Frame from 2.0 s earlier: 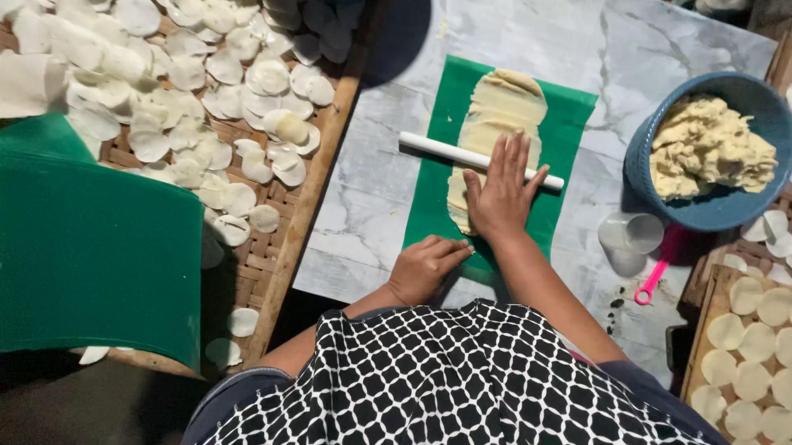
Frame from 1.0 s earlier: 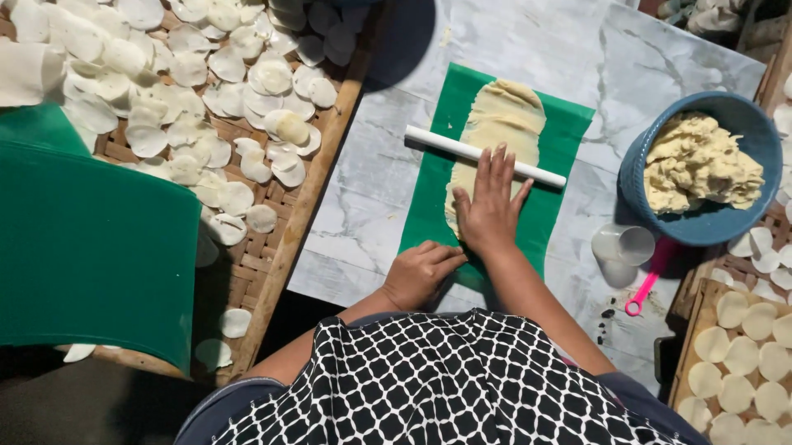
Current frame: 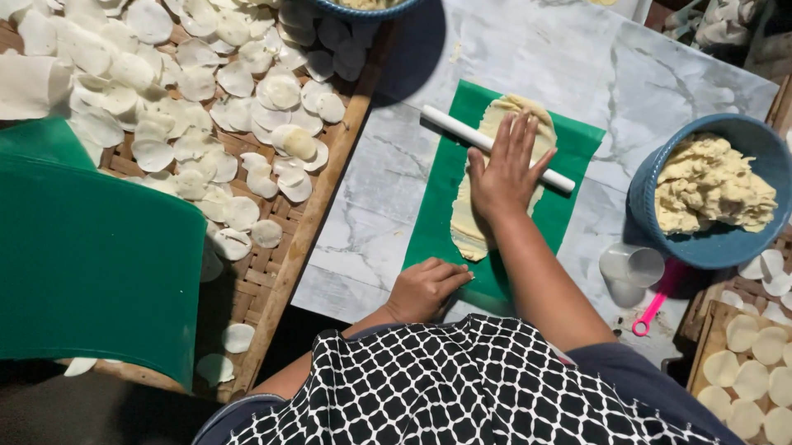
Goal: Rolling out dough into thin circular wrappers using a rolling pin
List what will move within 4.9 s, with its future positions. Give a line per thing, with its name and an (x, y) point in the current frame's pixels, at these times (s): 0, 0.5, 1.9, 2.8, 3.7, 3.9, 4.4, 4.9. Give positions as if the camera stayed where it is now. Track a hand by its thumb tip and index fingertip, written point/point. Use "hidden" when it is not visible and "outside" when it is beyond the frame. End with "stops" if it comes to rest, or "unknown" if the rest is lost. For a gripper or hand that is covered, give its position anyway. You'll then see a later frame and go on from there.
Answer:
white rolling pin: (497, 148) (510, 103) (531, 102) (538, 111) (523, 167) (515, 179) (505, 210) (496, 236)
left hand: (457, 284)/(472, 272) (460, 285)/(471, 268) (461, 285)/(470, 274) (457, 287)/(472, 271) (469, 287)/(474, 274) (479, 305)/(477, 274) (488, 155)/(485, 117) (458, 221)/(457, 181)
right hand: (473, 148)/(510, 116) (517, 53)/(546, 24) (578, 149)/(574, 118) (521, 72)/(558, 32) (524, 174)/(536, 158) (544, 143)/(567, 119) (555, 178)/(578, 155) (517, 245)/(554, 218)

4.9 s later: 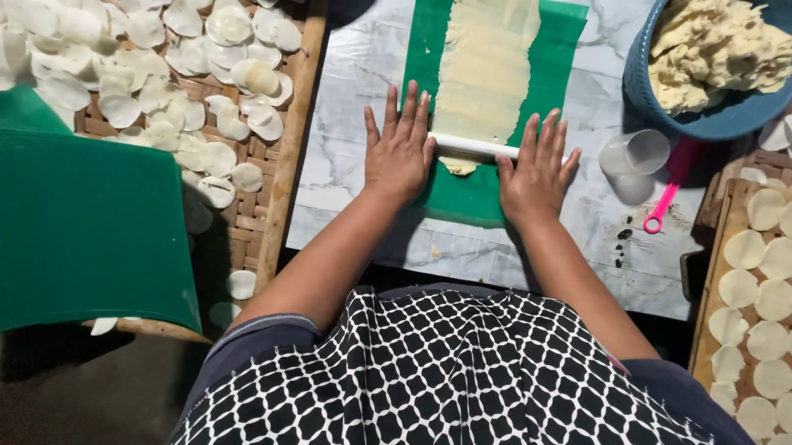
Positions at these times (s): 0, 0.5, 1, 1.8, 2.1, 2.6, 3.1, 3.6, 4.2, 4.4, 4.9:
white rolling pin: (476, 147) (475, 160) (467, 164) (464, 186) (464, 176) (464, 177) (457, 182) (447, 177) (447, 181) (450, 199) (446, 214)
flattened dough sheet: (485, 77) (483, 86) (480, 91) (480, 101) (478, 103) (478, 106) (476, 106) (475, 105) (475, 108) (476, 107) (478, 101)
left hand: (434, 138)/(425, 95) (436, 113)/(428, 64) (427, 130)/(417, 91) (423, 137)/(410, 88) (426, 118)/(403, 77) (426, 121)/(408, 78) (409, 122)/(395, 77) (406, 120)/(382, 84) (410, 135)/(388, 95) (410, 167)/(394, 127) (399, 206)/(398, 197)
right hand: (501, 155)/(535, 117) (514, 134)/(535, 100) (499, 158)/(531, 127) (497, 172)/(524, 138) (499, 150)/(523, 114) (497, 163)/(513, 130) (492, 196)/(489, 181) (468, 171)/(490, 129) (463, 181)/(494, 140) (461, 217)/(492, 173) (496, 232)/(486, 210)

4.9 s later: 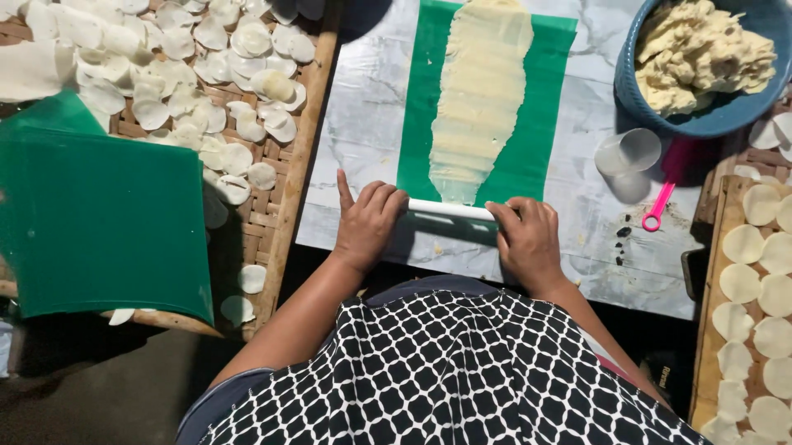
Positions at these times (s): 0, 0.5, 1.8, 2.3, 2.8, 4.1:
white rolling pin: (450, 210) (478, 119) (482, 57) (481, 36) (483, 29) (483, 10)
left hand: (406, 201)/(405, 193) (439, 118)/(431, 81) (445, 30)/outside outside (450, 6)/outside outside
right hand: (500, 229)/(489, 207) (491, 146)/(517, 107) (506, 59)/(534, 26) outside (506, 31)/outside outside

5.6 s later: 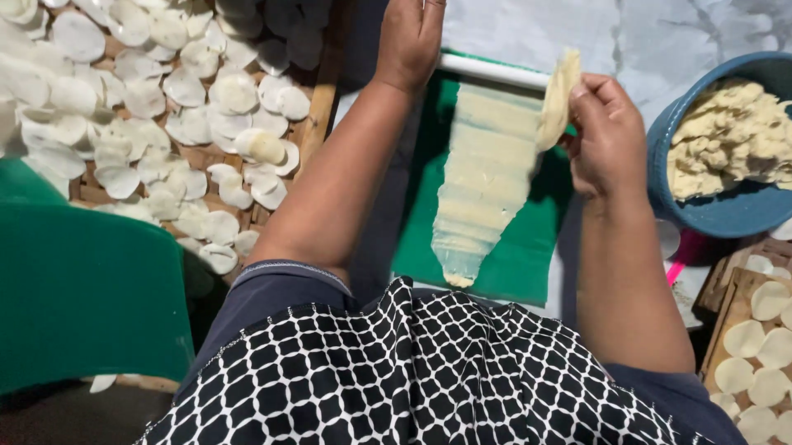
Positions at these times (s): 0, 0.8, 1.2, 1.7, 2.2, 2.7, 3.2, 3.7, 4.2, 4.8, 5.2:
white rolling pin: hidden (492, 81) (495, 75) (462, 196) (460, 192) (455, 199) (447, 199) (446, 204) (439, 223) (437, 227) (441, 262)
flattened dough sheet: (488, 173) (488, 173) (488, 173) (488, 173) (486, 164) (485, 172) (479, 171) (484, 172) (480, 178) (477, 179) (479, 187)
torn strip of dough: (559, 99) (421, 172) (420, 170) (419, 184) (422, 177) (428, 183) (423, 186) (423, 182) (425, 190) (425, 195) (424, 203)
right hand: (571, 93)/(564, 88) (508, 119)/(506, 110) (513, 86)/(505, 62) (462, 204)/(459, 179) (447, 201)/(481, 158) (486, 165)/(507, 130) (477, 180)/(498, 141) (477, 222)/(473, 208) (460, 211)/(480, 171) (455, 213)/(481, 175) (452, 278)/(471, 238)

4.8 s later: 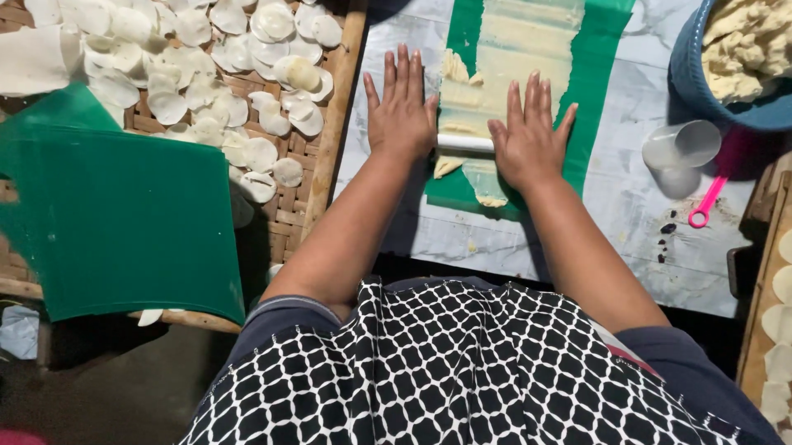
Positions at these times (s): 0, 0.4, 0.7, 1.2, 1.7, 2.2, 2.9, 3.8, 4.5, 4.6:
white rolling pin: (470, 145) (476, 177) (475, 169) (468, 166) (471, 150) (479, 112) (480, 85) (478, 75) (484, 56) (483, 75)
flattened dough sheet: (510, 89) (512, 92) (512, 89) (509, 97) (509, 98) (503, 89) (498, 93) stops
left hand: (437, 100)/(418, 58) (432, 165)/(421, 126) (434, 152)/(421, 114) (435, 140)/(416, 104) (431, 107)/(418, 70) (440, 29)/outside (445, 27)/outside (444, 35)/outside outside (459, 27)/outside
right hand: (489, 126)/(512, 89) (488, 193)/(505, 152) (485, 179)/(510, 137) (496, 165)/(516, 127) (502, 144)/(529, 109) (517, 60)/(554, 22) (508, 53)/(536, 14) (500, 65)/(532, 24) (515, 19)/outside (507, 61)/(557, 15)

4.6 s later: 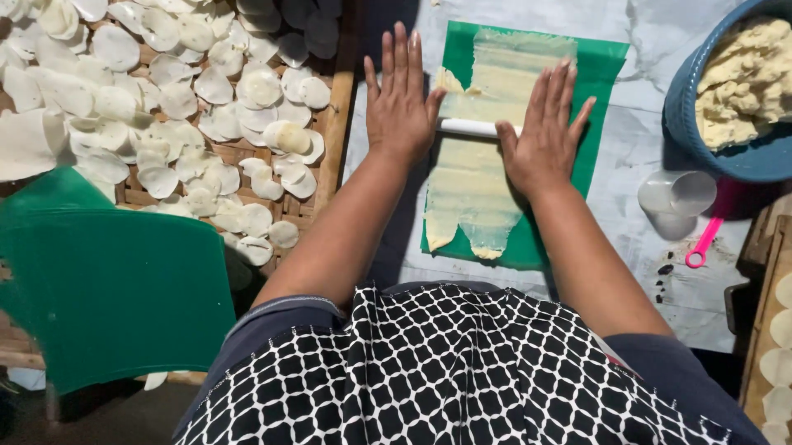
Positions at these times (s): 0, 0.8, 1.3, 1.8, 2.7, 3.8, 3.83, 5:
white rolling pin: (474, 129) (470, 205) (473, 218) (477, 211) (473, 208) (465, 114) (465, 105) (473, 101)
small lump of dough: hidden hidden hidden hidden outside (459, 83) stops
left hand: (447, 82)/(416, 33) (428, 190)/(413, 151) (421, 216)/(417, 180) (423, 213)/(422, 178) (417, 207)/(419, 179) (420, 120)/(416, 104) (423, 112)/(419, 94) (422, 80)/(421, 80)
right hand: (498, 116)/(546, 68) (494, 213)/(521, 173) (677, 154)/(681, 164) (725, 124)/(752, 135) (781, 98)/outside (509, 117)/(522, 114) (511, 110)/(520, 102) (508, 121)/(507, 93)

